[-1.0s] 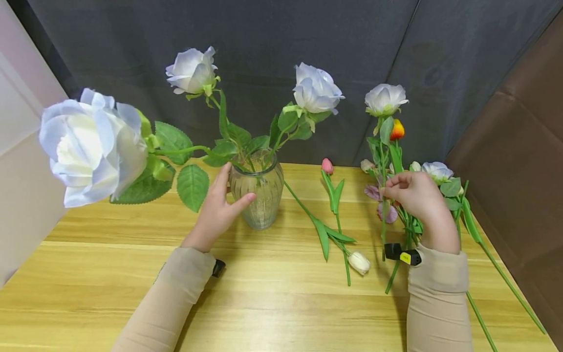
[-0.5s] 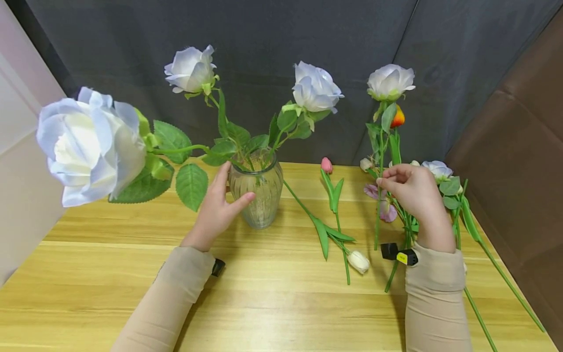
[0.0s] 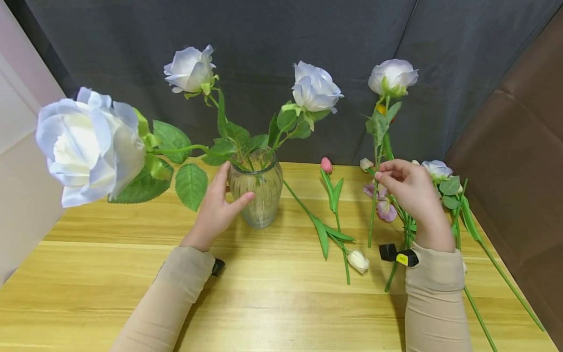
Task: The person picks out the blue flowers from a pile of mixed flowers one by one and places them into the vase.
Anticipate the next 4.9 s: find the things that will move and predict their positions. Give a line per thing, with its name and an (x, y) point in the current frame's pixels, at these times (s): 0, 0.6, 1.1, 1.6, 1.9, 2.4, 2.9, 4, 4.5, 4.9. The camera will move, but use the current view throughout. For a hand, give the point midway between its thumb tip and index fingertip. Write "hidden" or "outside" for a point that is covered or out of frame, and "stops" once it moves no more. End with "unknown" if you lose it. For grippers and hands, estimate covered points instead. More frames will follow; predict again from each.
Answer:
pale blue rose: (384, 123) (381, 112) (381, 106) (373, 104) (372, 103) (369, 103) (358, 106) (345, 120) (338, 128) (336, 132)
left hand: (230, 175) (230, 175) (231, 175) (226, 172) (217, 179) (224, 189) (244, 198) (278, 211) (285, 216) (284, 218)
right hand: (364, 173) (365, 168) (363, 167) (358, 169) (356, 171) (349, 174) (334, 180) (303, 194) (293, 201) (288, 204)

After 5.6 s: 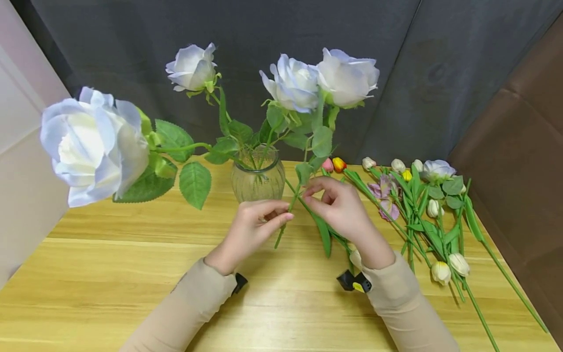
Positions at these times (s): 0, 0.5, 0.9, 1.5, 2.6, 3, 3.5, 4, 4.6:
pale blue rose: (328, 125) (321, 118) (308, 108) (262, 86) (183, 68) (167, 57) (165, 51) (167, 43) (163, 49)
left hand: (280, 213) (278, 213) (274, 210) (261, 196) (230, 164) (218, 147) (211, 128) (208, 118) (210, 120)
right hand: (291, 192) (286, 190) (275, 197) (268, 187) (261, 184) stops

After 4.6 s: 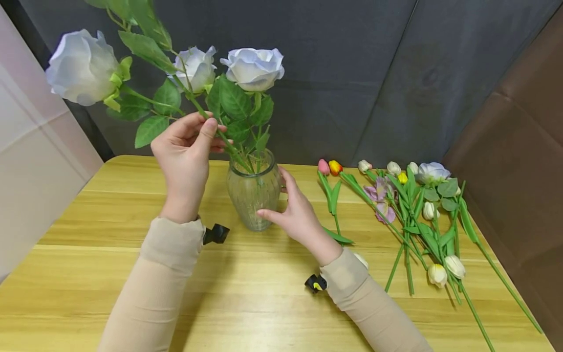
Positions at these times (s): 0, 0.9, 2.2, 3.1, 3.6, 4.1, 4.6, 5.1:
pale blue rose: (158, 47) (152, 78) (199, 133) stops
left hand: (206, 121) (219, 154) (221, 172) (227, 177) stops
right hand: (256, 188) (257, 189) (257, 189) (257, 188) (259, 190) (295, 190) (336, 182) (395, 177)

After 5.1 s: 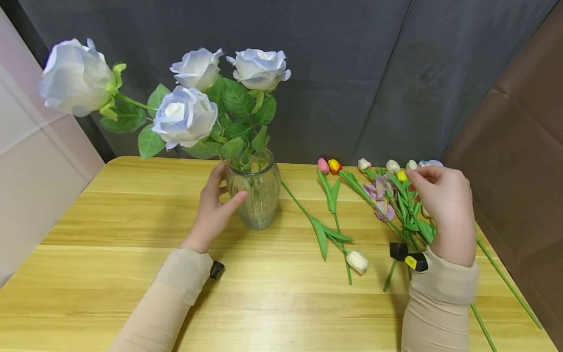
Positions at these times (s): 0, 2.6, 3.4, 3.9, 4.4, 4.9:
pale blue rose: (431, 165) (439, 179) (428, 151) (422, 142) (407, 136) (388, 133)
right hand: (394, 174) (425, 220) (414, 199) (405, 195) (393, 194) (379, 193)

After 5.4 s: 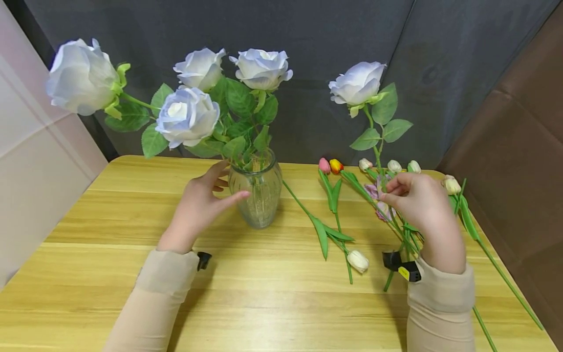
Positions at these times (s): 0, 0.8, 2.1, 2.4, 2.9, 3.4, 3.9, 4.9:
pale blue rose: (374, 132) (350, 138) (281, 159) (270, 160) (262, 166) (254, 171) (251, 166) (165, 137)
left hand: (229, 177) (218, 189) (245, 196) (258, 201) (271, 208) (271, 211) (263, 204) (204, 170)
right hand: (369, 195) (354, 200) (306, 217) (296, 221) (286, 224) (279, 227) (274, 226) (285, 203)

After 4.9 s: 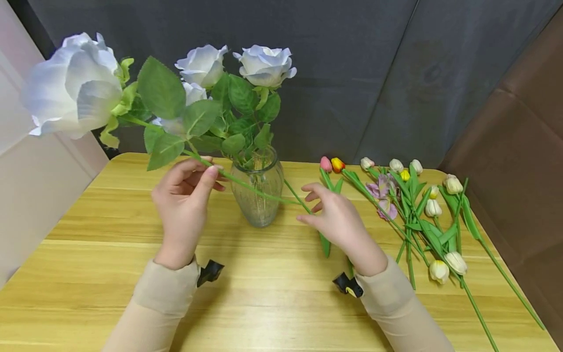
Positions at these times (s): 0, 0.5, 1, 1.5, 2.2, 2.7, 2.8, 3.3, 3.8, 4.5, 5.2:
pale blue rose: (167, 135) (131, 129) (116, 130) (112, 132) (96, 135) (101, 136) (104, 136) (123, 138) (130, 141) (134, 148) (176, 138)
left hand: (206, 168) (181, 157) (162, 150) (148, 143) (118, 139) (128, 141) (134, 142) (168, 151) (182, 157) (195, 159) (222, 161)
right hand: (287, 202) (280, 194) (264, 191) stops

